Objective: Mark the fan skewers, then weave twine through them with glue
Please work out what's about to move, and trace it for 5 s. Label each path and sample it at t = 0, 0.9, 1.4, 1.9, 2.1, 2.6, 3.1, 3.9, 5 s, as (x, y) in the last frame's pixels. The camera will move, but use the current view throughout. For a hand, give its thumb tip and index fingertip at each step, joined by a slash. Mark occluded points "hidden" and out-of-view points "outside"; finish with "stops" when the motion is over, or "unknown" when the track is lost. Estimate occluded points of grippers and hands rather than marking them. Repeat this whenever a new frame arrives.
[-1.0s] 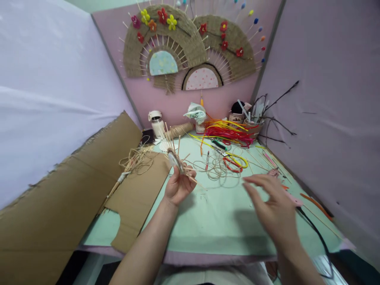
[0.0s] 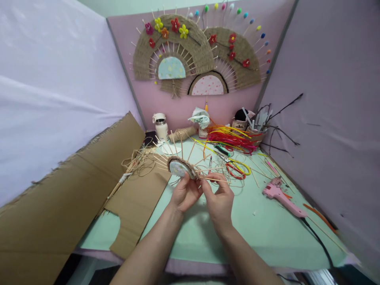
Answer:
half-round skewer fan: (182, 168) (182, 168) (183, 168) (182, 167) (183, 168) (184, 168) (180, 166) (195, 168) (192, 168)
left hand: (189, 169)/(194, 170) (189, 169)/(195, 171) (191, 170)/(196, 172) (190, 168)/(196, 171) (191, 169)/(196, 172) (192, 170)/(198, 173) (185, 166)/(191, 170) (194, 171)/(198, 177) (193, 170)/(197, 173)

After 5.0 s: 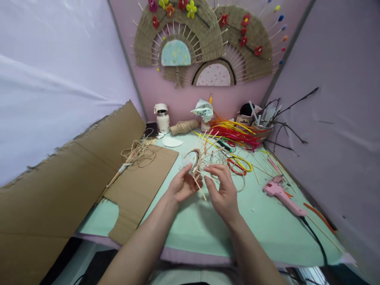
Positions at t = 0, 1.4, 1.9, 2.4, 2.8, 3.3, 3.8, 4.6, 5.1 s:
half-round skewer fan: (192, 161) (191, 160) (188, 158) (190, 158) (193, 147) (182, 155) (193, 157) (195, 158) (196, 160)
pink hot glue gun: (281, 196) (281, 196) (281, 193) (306, 176) (259, 175) (229, 188) (240, 199) (241, 203) (241, 206)
loose jute twine strand: (217, 163) (226, 170) (212, 171) stops
left hand: (193, 163)/(197, 167) (188, 162)/(191, 166) (191, 163)/(196, 165) (190, 158)/(195, 162) (190, 151)/(197, 152) (179, 159)/(185, 161) (191, 159)/(193, 169) (196, 164)/(193, 175) (194, 164)/(193, 177)
right hand: (208, 177)/(204, 170) (231, 176)/(230, 176) (278, 194)/(292, 190) (299, 183)/(292, 181) (268, 177)/(240, 171) (233, 193)/(211, 197) (254, 205)/(222, 200) (258, 202)/(223, 190) (256, 204)/(222, 199)

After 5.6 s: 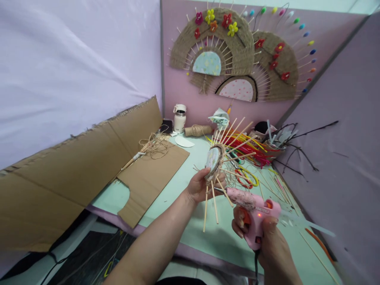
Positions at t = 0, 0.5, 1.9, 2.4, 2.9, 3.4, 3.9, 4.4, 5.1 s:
pink hot glue gun: (256, 211) (256, 211) (284, 215) (288, 218) stops
loose jute twine strand: (229, 176) (229, 176) (229, 176) (231, 175) (235, 176) (235, 173) (235, 173) (236, 172) (239, 174)
left hand: (211, 168)/(209, 178) (211, 169)/(208, 179) (215, 166)/(216, 164) (217, 171)/(217, 169) (218, 173)/(218, 173) (214, 169)/(215, 171) (215, 170)/(215, 171) (216, 169)/(216, 171) (218, 172)/(218, 173)
right hand: (271, 212)/(235, 204) (271, 214)/(236, 202) (282, 212)/(285, 209) (228, 175)/(223, 172) (231, 177)/(230, 178) (231, 179)/(226, 177) (236, 174)/(228, 173) (229, 179)/(225, 181) (228, 181)/(226, 185)

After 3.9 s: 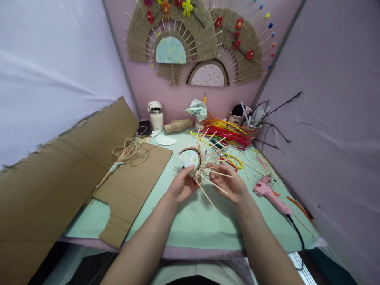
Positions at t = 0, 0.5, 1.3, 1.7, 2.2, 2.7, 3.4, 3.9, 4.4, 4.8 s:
half-round skewer fan: (191, 160) (189, 159) (192, 161) (192, 161) (192, 161) (189, 160) (182, 159) stops
pink hot glue gun: (270, 194) (270, 194) (270, 194) (270, 194) (270, 194) (270, 194) (270, 194) (268, 192) (291, 187) (249, 193)
loose jute twine strand: (213, 165) (215, 165) (219, 166) (219, 166) (219, 167) (218, 167) (215, 174) stops
left hand: (196, 166)/(197, 167) (196, 165)/(198, 166) (198, 168)/(200, 168) (199, 168)/(200, 169) (200, 168)/(200, 167) (197, 166)/(196, 166) (194, 163)/(192, 162) (198, 165)/(192, 157) (197, 166)/(193, 156) (198, 167)/(195, 158)
right hand: (217, 166)/(209, 166) (209, 172)/(207, 174) (208, 175)/(209, 178) (209, 175)/(210, 178) (210, 175)/(211, 178) (212, 172)/(213, 175) (274, 190)/(280, 189) (263, 194)/(271, 191) (288, 194)/(271, 189) (251, 202)/(235, 198)

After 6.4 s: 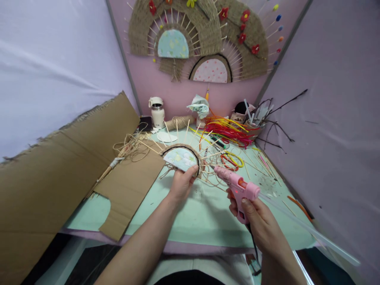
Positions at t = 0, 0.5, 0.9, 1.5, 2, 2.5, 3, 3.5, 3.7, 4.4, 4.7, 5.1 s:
half-round skewer fan: (182, 158) (182, 158) (182, 159) (180, 158) (184, 159) (191, 161) stops
pink hot glue gun: (240, 189) (240, 189) (240, 189) (245, 188) (269, 187) (274, 192) stops
left hand: (199, 164)/(196, 158) (199, 165)/(196, 158) (199, 165)/(196, 160) (197, 163)/(193, 158) (196, 164)/(193, 162) (201, 171)/(201, 165) (203, 172)/(203, 167) (202, 171)/(203, 168) (202, 171)/(202, 168) (202, 172)/(203, 168) (204, 174)/(207, 169) (202, 175)/(206, 171)
right hand: (240, 197)/(227, 199) (239, 197)/(227, 197) (239, 198)/(228, 197) (245, 196)/(236, 197) (270, 188)/(273, 186) (206, 173)/(201, 163) (217, 172)/(216, 175) (217, 171)/(217, 175) (217, 171)/(218, 175) (218, 166)/(219, 171) (220, 165)/(219, 168) (224, 163)/(223, 166)

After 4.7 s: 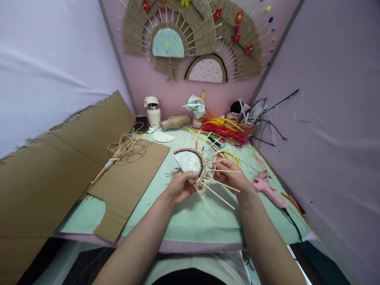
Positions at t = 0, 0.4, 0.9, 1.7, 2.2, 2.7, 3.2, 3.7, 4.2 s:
pink hot glue gun: (267, 189) (267, 189) (267, 189) (267, 189) (267, 189) (267, 189) (267, 189) (266, 186) (295, 178)
right hand: (215, 164)/(215, 167) (219, 162)/(218, 165) (219, 161)/(218, 164) (224, 157)/(224, 157) (235, 152)/(236, 153) (217, 157)/(219, 159) (273, 181)/(276, 180) (262, 188)/(268, 186) (292, 183)/(281, 183)

